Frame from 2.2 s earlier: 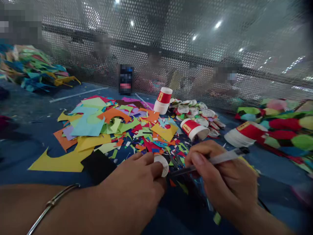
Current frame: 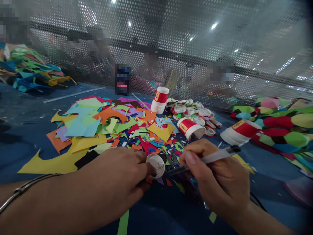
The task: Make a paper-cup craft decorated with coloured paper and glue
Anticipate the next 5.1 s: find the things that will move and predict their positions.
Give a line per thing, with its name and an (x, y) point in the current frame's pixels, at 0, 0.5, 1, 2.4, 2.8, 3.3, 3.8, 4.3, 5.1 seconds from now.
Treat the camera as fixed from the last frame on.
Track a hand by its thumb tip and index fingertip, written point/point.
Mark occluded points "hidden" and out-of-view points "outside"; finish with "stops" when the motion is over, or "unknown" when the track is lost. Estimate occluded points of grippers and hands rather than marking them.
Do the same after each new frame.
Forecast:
clear pen with black grip: (202, 161) (200, 161) (199, 160) (181, 158) stops
left hand: (145, 181)/(148, 181) (144, 182)/(144, 185) (143, 187)/(156, 185) (142, 182)/(147, 189) (144, 181)/(145, 189) (144, 180)/(145, 190) (143, 180)/(145, 191) (143, 181)/(143, 191) (144, 181)/(141, 191)
right hand: (187, 152)/(182, 162) (186, 152)/(180, 162) (184, 153)/(179, 162) (172, 152)/(168, 164) stops

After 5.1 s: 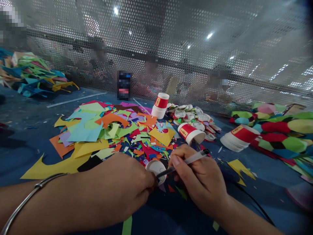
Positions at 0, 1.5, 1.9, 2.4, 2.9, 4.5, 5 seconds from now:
clear pen with black grip: (182, 164) (201, 165) (200, 165) (199, 165) (199, 167) (187, 168) (183, 168)
left hand: (147, 187)/(144, 198) (149, 183)/(155, 186) (147, 187)/(157, 188) (148, 183)/(154, 174) (152, 185)/(154, 177) (135, 178)/(138, 187) unknown
right hand: (174, 156)/(171, 169) (188, 158)/(183, 166) (187, 157)/(183, 165) (186, 158)/(181, 166) (187, 161)/(182, 170) (177, 162)/(173, 174) (172, 163)/(170, 174)

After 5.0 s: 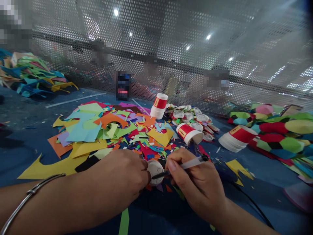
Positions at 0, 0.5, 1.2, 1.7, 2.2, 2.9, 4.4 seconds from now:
clear pen with black grip: (180, 168) (178, 167) (178, 164) (174, 162) (176, 157) (191, 172) (187, 180)
right hand: (169, 162)/(167, 173) (169, 161)/(165, 171) (169, 160)/(164, 168) (166, 157)/(163, 167) (169, 153)/(165, 164) (177, 162)/(173, 175) (173, 175)/(165, 176)

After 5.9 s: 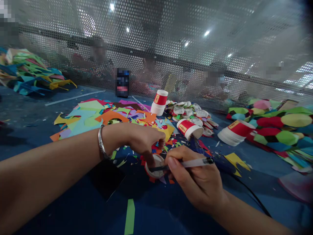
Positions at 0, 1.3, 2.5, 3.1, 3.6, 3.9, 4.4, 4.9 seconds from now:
clear pen with black grip: (182, 165) (183, 168) (185, 169) (200, 164) (196, 167) (192, 167) (191, 166) (197, 165)
left hand: (153, 166)/(161, 149) (151, 167)/(161, 150) (153, 164)/(160, 151) (161, 164)/(163, 150) (160, 165)/(163, 149) (160, 166)/(163, 149) (160, 164)/(161, 151) (161, 162)/(161, 155)
right hand: (171, 160)/(165, 167) (171, 163)/(165, 172) (174, 163)/(170, 172) (185, 155)/(179, 164) (184, 160)/(178, 168) (180, 163)/(175, 169) (178, 160)/(174, 167) (183, 159)/(179, 166)

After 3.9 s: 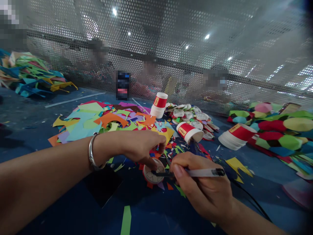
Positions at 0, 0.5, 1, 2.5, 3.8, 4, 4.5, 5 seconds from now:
clear pen with black grip: (190, 174) (188, 173) (194, 172) (196, 169) (189, 169) (189, 169) (187, 169) (185, 166)
left hand: (157, 171)/(161, 153) (158, 169)/(160, 155) (158, 167)/(159, 159) (156, 166)/(158, 166) (157, 168)/(157, 171) stops
right hand: (177, 169)/(172, 176) (176, 165)/(171, 173) (180, 165)/(176, 172) (182, 163)/(178, 170) (177, 164)/(172, 172) (175, 164)/(173, 173) (174, 164)/(171, 173) (173, 162)/(170, 171)

